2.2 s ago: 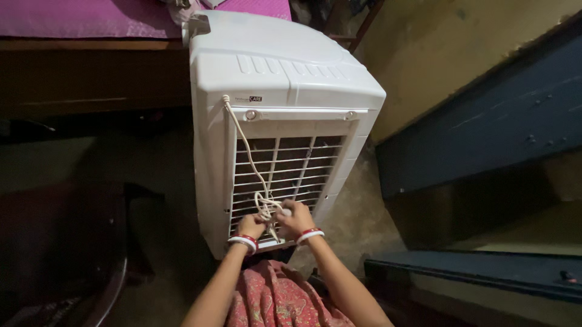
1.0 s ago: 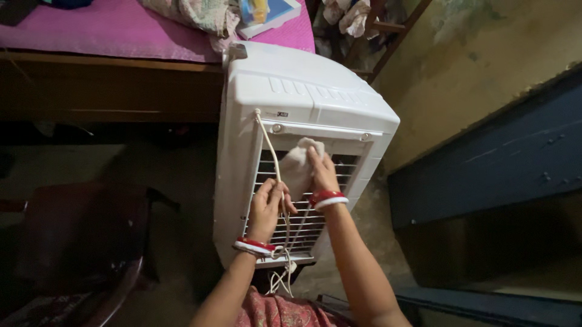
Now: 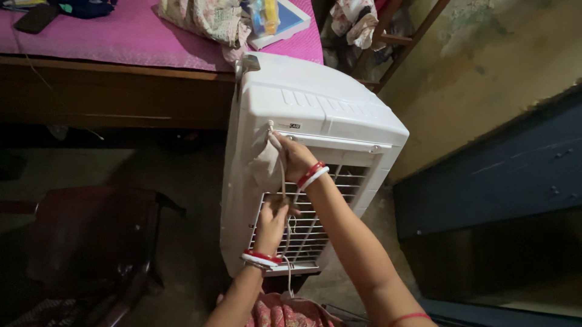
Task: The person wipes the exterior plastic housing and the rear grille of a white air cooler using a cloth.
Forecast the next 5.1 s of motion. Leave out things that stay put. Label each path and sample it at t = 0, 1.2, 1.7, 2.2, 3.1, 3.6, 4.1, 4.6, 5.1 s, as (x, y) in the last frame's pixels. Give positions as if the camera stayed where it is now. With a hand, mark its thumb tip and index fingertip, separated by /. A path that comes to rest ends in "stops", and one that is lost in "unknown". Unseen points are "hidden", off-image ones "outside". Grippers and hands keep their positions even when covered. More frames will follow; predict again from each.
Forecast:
grey-beige cleaning cloth: (268, 163) (300, 266) (305, 265) (309, 290) (297, 287) (281, 282) (296, 289) (286, 279) (318, 279)
white power cord with plug: (286, 204) (302, 220) (308, 229) (290, 242) (254, 226) (254, 232) (240, 221) (231, 214) (221, 216)
left hand: (286, 202)/(289, 200) (292, 177)/(303, 189) (304, 202)/(313, 224) (272, 199)/(285, 202) (240, 217)/(259, 221) (263, 228)/(277, 253) (221, 216)/(240, 220) (259, 224)/(273, 244) (212, 199)/(230, 203)
right hand: (276, 132)/(264, 138) (311, 243)/(301, 240) (313, 240)/(300, 238) (317, 265)/(312, 275) (296, 268)/(295, 272) (283, 269)/(282, 272) (291, 274)/(292, 277) (279, 266)/(282, 263) (311, 259)/(311, 262)

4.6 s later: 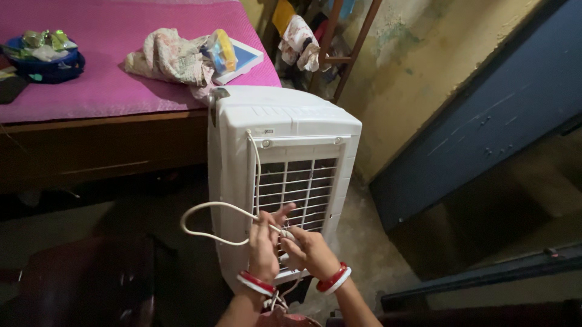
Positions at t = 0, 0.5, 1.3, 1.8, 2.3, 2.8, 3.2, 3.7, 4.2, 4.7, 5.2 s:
grey-beige cleaning cloth: (290, 252) (317, 248) (319, 247) (301, 237) (306, 242) (316, 243) (301, 248) (320, 250) (299, 256) (304, 250) (299, 246)
white power cord with plug: (232, 207) (224, 212) (205, 202) (251, 214) (214, 197) (221, 218) (245, 218) (205, 204) (242, 214) (216, 215) (211, 212)
left hand: (258, 211)/(272, 225) (214, 198)/(230, 199) (188, 192)/(210, 183) (282, 205)/(306, 208) (214, 189)/(228, 198) (242, 195)/(263, 194) (273, 201)/(284, 216) (227, 199)/(245, 198) (248, 208)/(267, 214) (248, 203)/(273, 200) (254, 193)/(291, 200)
right hand: (282, 241)/(284, 241) (307, 233)/(308, 237) (309, 233)/(311, 241) (295, 226)/(291, 227) (301, 231)/(302, 238) (309, 222)/(307, 230) (295, 228)/(286, 230) (308, 227)/(308, 237) (284, 234)/(288, 244) (299, 231)/(298, 237) (297, 228)/(292, 234)

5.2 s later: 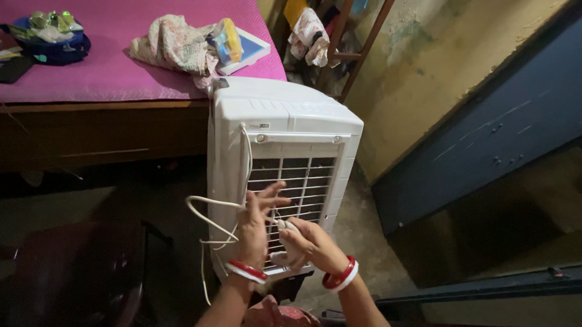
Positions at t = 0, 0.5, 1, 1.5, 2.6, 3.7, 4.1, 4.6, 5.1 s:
grey-beige cleaning cloth: (287, 249) (304, 270) (298, 241) (293, 236) (303, 228) (321, 228) (324, 228) (298, 239) (276, 206)
white power cord with plug: (198, 209) (181, 230) (216, 223) (205, 221) (228, 217) (219, 215) (217, 215) (223, 224) (253, 189)
left hand: (244, 193)/(282, 202) (199, 196)/(234, 187) (262, 206)/(298, 207) (238, 199)/(266, 193) (277, 214)/(284, 208) (286, 202)/(298, 202) (280, 202)/(291, 201) (273, 210)/(287, 220) (246, 197)/(244, 178)
right hand: (286, 231)/(282, 236) (294, 239)/(294, 249) (310, 214)/(296, 219) (310, 222)/(293, 214) (299, 226)/(302, 214) (309, 233)/(315, 214) (313, 228)/(321, 218) (284, 228)/(282, 222) (265, 189)/(265, 188)

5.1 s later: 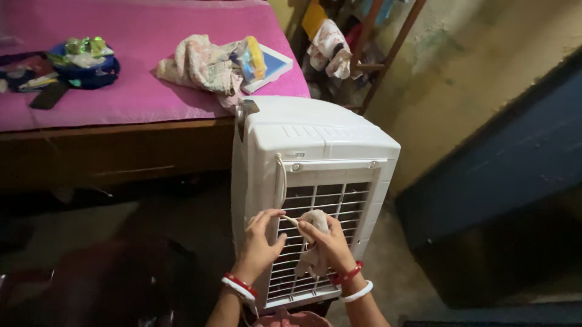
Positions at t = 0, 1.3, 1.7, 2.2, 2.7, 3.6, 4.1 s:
grey-beige cleaning cloth: (313, 241) (401, 149) (404, 147) (361, 159) (316, 187) (330, 171) (280, 166)
white power cord with plug: (282, 215) (294, 143) (291, 149) (263, 149) (263, 149) (263, 149) (258, 146)
left hand: (283, 233)/(281, 213) (281, 133)/(286, 131) (289, 140)/(287, 132) (348, 167)/(344, 158) (313, 178)/(310, 172) (279, 190)/(275, 180) (263, 189)/(267, 187)
right hand: (302, 223)/(300, 221) (400, 140)/(406, 131) (405, 141)/(405, 135) (379, 145)/(359, 138) (341, 166)/(316, 164) (352, 172)/(334, 155) (266, 167)/(279, 151)

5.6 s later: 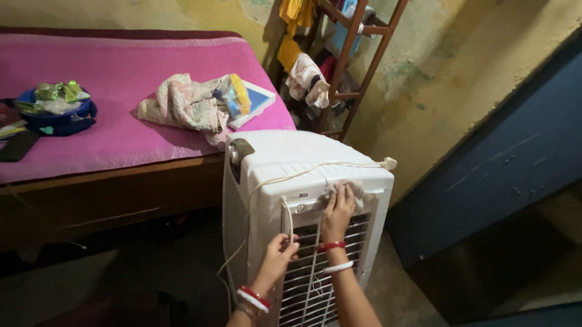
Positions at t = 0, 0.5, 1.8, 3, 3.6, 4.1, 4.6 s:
grey-beige cleaning cloth: (344, 193) (314, 195) (325, 206) (384, 173) (382, 194) (391, 212) (356, 177)
left hand: (296, 243)/(296, 238) (271, 219)/(272, 219) (273, 223)/(272, 216) (337, 196)/(335, 174) (335, 196)/(332, 176) (337, 197)/(333, 176) (343, 197)/(329, 173)
right hand: (332, 193)/(340, 182) (285, 214)/(299, 190) (323, 214)/(328, 202) (381, 185)/(378, 170) (384, 199)/(390, 184) (398, 213)/(396, 202) (337, 197)/(337, 177)

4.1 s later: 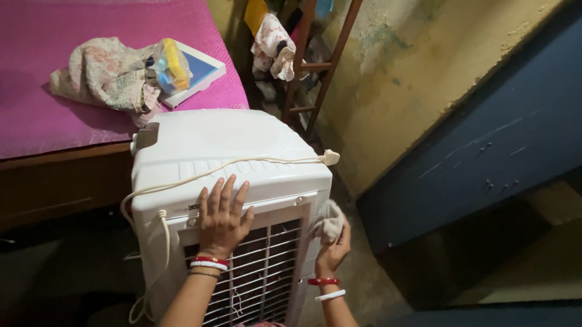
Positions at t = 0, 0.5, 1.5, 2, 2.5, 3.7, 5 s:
grey-beige cleaning cloth: (328, 222) (274, 184) (328, 232) (322, 214) (319, 190) (317, 189) (313, 260)
left hand: (253, 207)/(247, 182) (254, 211)/(239, 179) (255, 209)/(243, 180) (255, 208)/(244, 182) (254, 207)/(244, 183) (253, 207)/(243, 183) (268, 242)/(268, 229)
right hand: (335, 225)/(336, 210) (248, 209)/(247, 185) (330, 238)/(335, 225) (324, 210)/(327, 200) (323, 184)/(331, 169) (317, 185)/(337, 170) (336, 252)/(319, 235)

